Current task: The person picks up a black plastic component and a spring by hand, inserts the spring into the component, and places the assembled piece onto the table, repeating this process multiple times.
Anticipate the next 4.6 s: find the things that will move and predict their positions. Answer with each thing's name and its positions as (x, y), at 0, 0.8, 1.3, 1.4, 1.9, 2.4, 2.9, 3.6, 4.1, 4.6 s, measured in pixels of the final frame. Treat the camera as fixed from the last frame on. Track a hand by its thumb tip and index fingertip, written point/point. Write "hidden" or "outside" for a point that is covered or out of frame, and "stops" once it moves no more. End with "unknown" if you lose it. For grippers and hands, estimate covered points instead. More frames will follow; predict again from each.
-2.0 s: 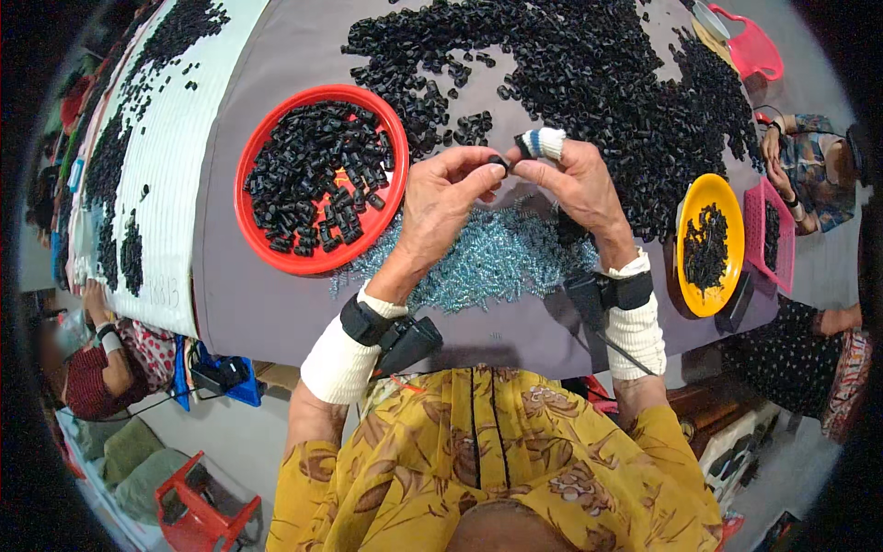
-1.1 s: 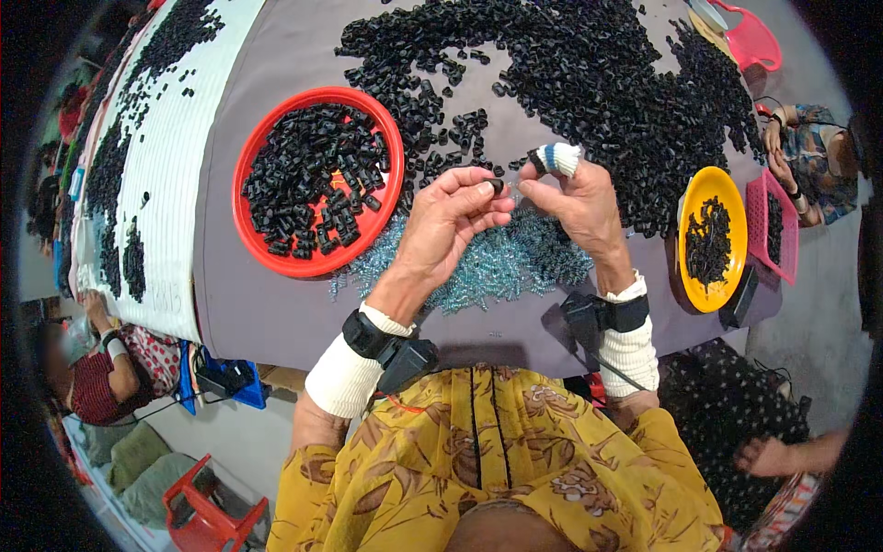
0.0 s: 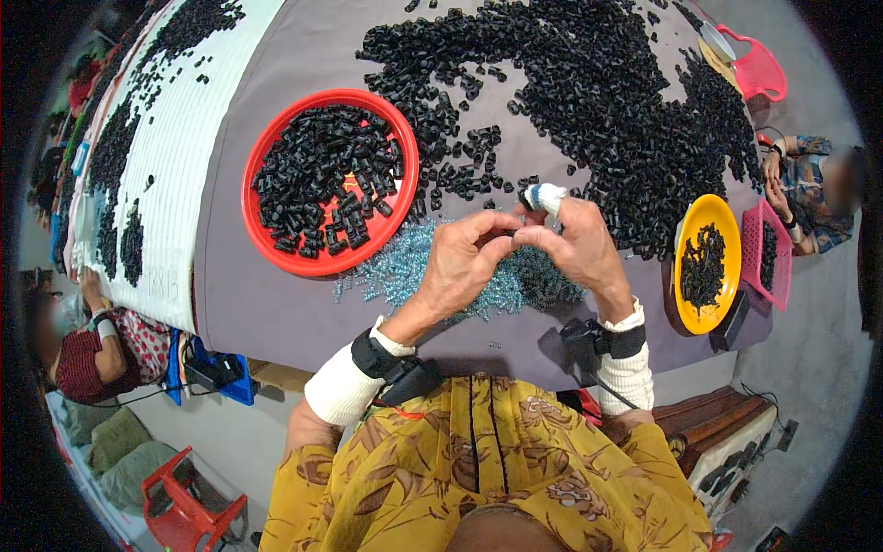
black plastic component: hidden (486, 186) (505, 189) (503, 187) (508, 182) (513, 192) (518, 192) (511, 194) (517, 198) (524, 202)
left hand: (510, 240)/(514, 225) (485, 194)/(488, 185) (506, 198)/(508, 189) (504, 195)/(506, 185) (510, 192)/(511, 177) (509, 203)/(512, 185) (514, 204)/(518, 184) (504, 206)/(510, 187) (499, 205)/(502, 192) (509, 198)/(523, 212)
right hand: (521, 233)/(526, 212) (539, 185)/(545, 179) (523, 205)/(527, 194) (523, 202)/(528, 192) (530, 194)/(542, 189) (539, 210)/(546, 205) (534, 202)/(546, 199) (534, 214)/(538, 210) (499, 226)/(521, 206) (515, 220)/(540, 206)

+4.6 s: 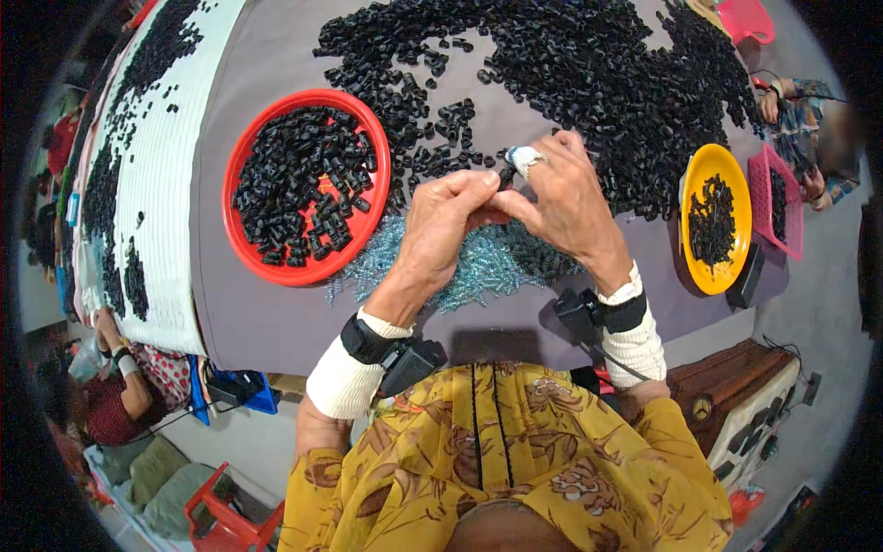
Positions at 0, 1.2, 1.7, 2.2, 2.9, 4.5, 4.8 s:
left hand: (487, 176)/(506, 188) (276, 163)/(315, 159) (433, 173)/(448, 172) (438, 173)/(451, 175) (426, 165)/(435, 163) (446, 178)/(447, 158) (456, 180)/(457, 161)
right hand: (498, 198)/(524, 178) (533, 173)/(535, 160) (574, 139)/(578, 134) (493, 124)/(489, 111) (465, 151)/(461, 148) (525, 173)/(527, 165) (523, 187)/(520, 182)

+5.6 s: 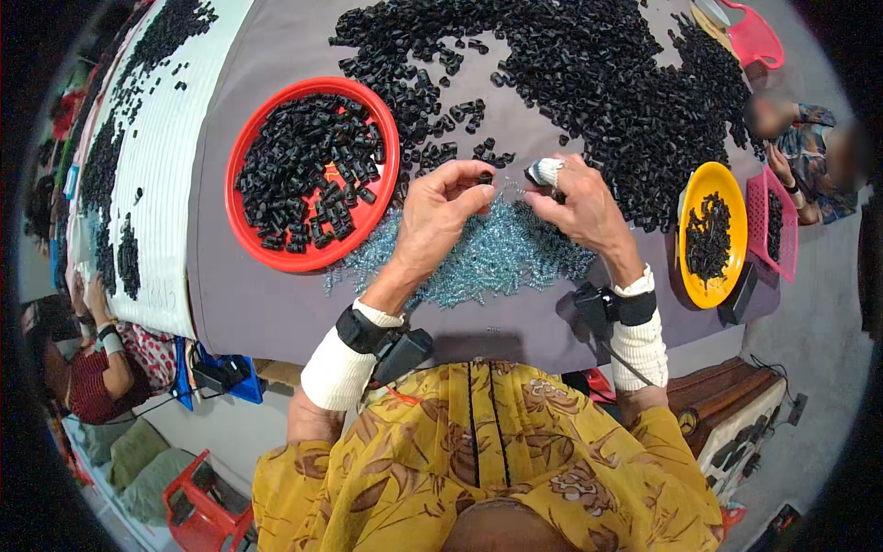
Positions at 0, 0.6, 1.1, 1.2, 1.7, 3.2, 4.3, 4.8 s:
black plastic component: (486, 178) (506, 189) (515, 203) (515, 207) (515, 221) (494, 163) stops
left hand: (489, 190)/(490, 171) (509, 205)/(511, 186) (512, 217)/(519, 194) (512, 220)/(518, 199) (510, 230)/(518, 209) (498, 172)/(506, 158) (500, 175)/(504, 156) (497, 179)/(500, 160)
right hand: (533, 194)/(543, 188) (528, 194)/(541, 184) (529, 206)/(545, 196) (527, 211)/(543, 202) (521, 224)/(536, 215) (513, 174)/(512, 159) (521, 172)/(529, 151) (517, 176)/(525, 159)

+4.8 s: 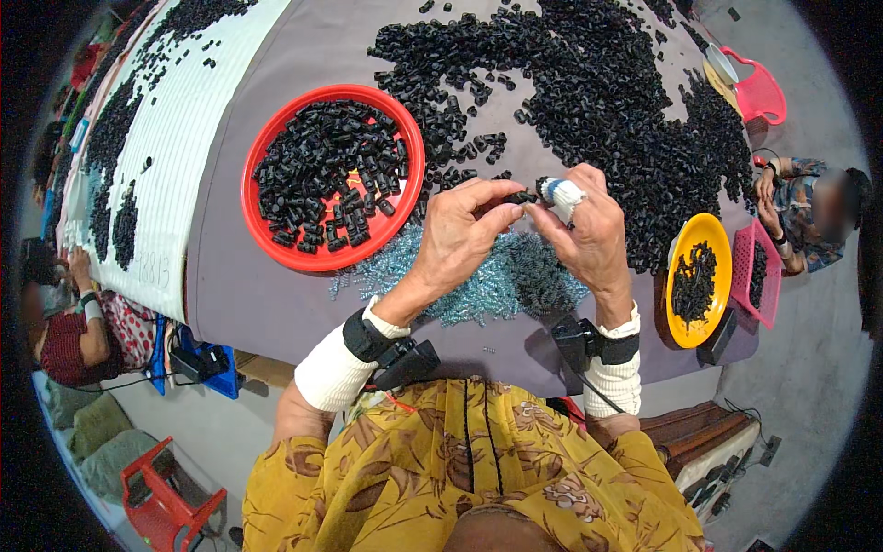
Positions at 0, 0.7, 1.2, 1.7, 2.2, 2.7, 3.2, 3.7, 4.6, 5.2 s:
left hand: (513, 210)/(517, 192) (514, 212)/(521, 190) (515, 213)/(521, 193) (509, 213)/(515, 198) (516, 211)/(523, 193) (516, 205)/(522, 195) (514, 202)/(523, 209) (506, 188)/(521, 212) (430, 166)/(447, 172) (444, 178)/(451, 175)
right hand: (532, 209)/(543, 194) (537, 212)/(548, 197) (543, 220)/(543, 208) (540, 219)/(542, 215) (542, 215)/(546, 212) (531, 216)/(541, 204) (513, 221)/(538, 206) (513, 220)/(538, 213) (528, 201)/(535, 198) (478, 206)/(487, 188)

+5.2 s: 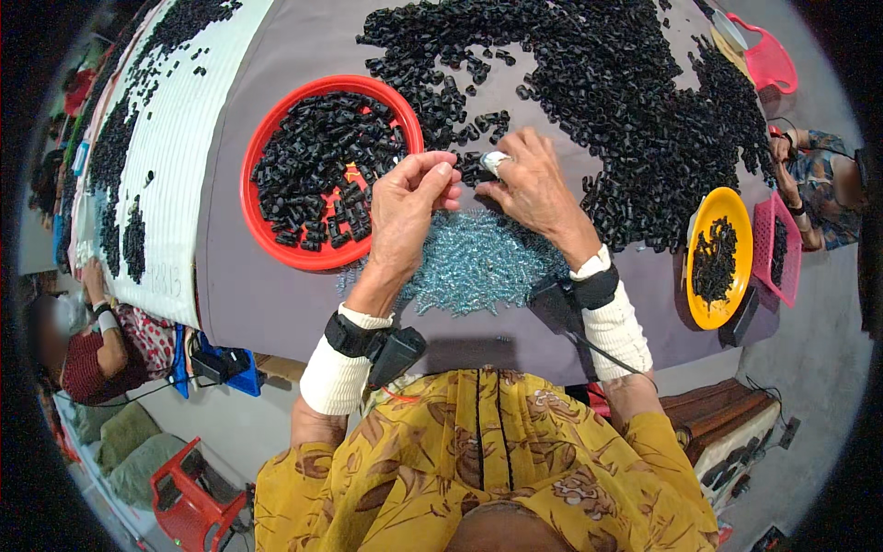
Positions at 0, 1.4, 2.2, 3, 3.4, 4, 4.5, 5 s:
black plastic component: hidden (497, 180) (523, 220) (496, 186) (496, 180) (498, 172) (516, 173) (527, 174)
left hand: (443, 164)/(452, 159) (494, 186)/(496, 177) (523, 229)/(527, 212) (495, 196)/(497, 182) (495, 189)/(498, 178) (498, 181)/(498, 170) (516, 182)/(518, 165) (526, 182)/(531, 166)
right hand: (484, 189)/(492, 170) (540, 196)/(546, 194) (538, 221)/(546, 213) (536, 178)/(542, 171) (538, 176)/(544, 172) (534, 175)/(543, 175) (536, 190)/(541, 175) (542, 183)/(558, 168)

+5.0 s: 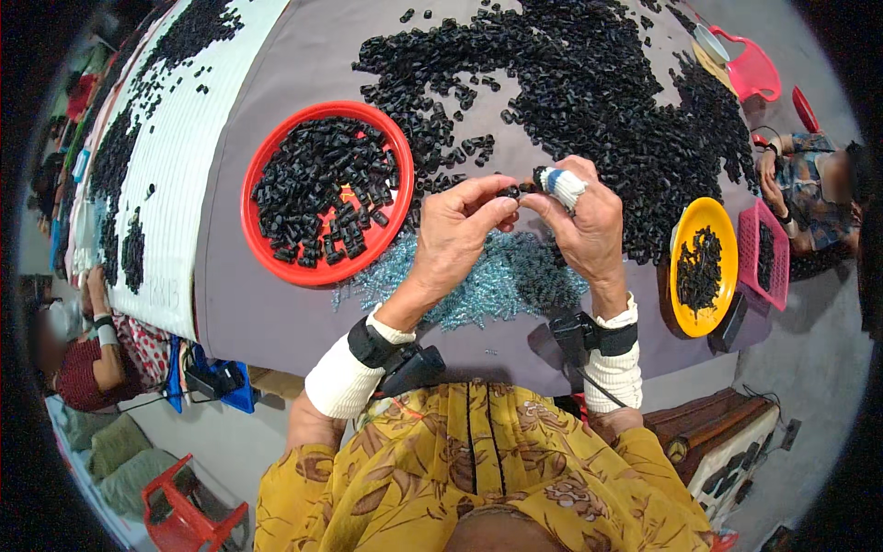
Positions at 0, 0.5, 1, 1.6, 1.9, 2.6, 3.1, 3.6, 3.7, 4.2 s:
black plastic component: (509, 192) (512, 197) (514, 205) (517, 212) (516, 208) (515, 206) (522, 219) (516, 235) (507, 221) hidden
left hand: (508, 200)/(513, 185) (507, 205)/(515, 187) (510, 214)/(516, 197) (510, 221)/(517, 205) (511, 217)/(517, 203) (502, 197)/(517, 216) (506, 211)/(517, 228) (502, 224)/(510, 244) (496, 210)/(508, 239) (487, 212)/(499, 223)
right hand: (523, 200)/(537, 185) (524, 204)/(536, 190) (532, 216)/(538, 212) (531, 225)/(539, 222) (529, 224)/(539, 217) (504, 223)/(528, 208) (509, 229)/(531, 222) (501, 243)/(520, 231) (495, 237)/(517, 227) (492, 226)/(511, 211)

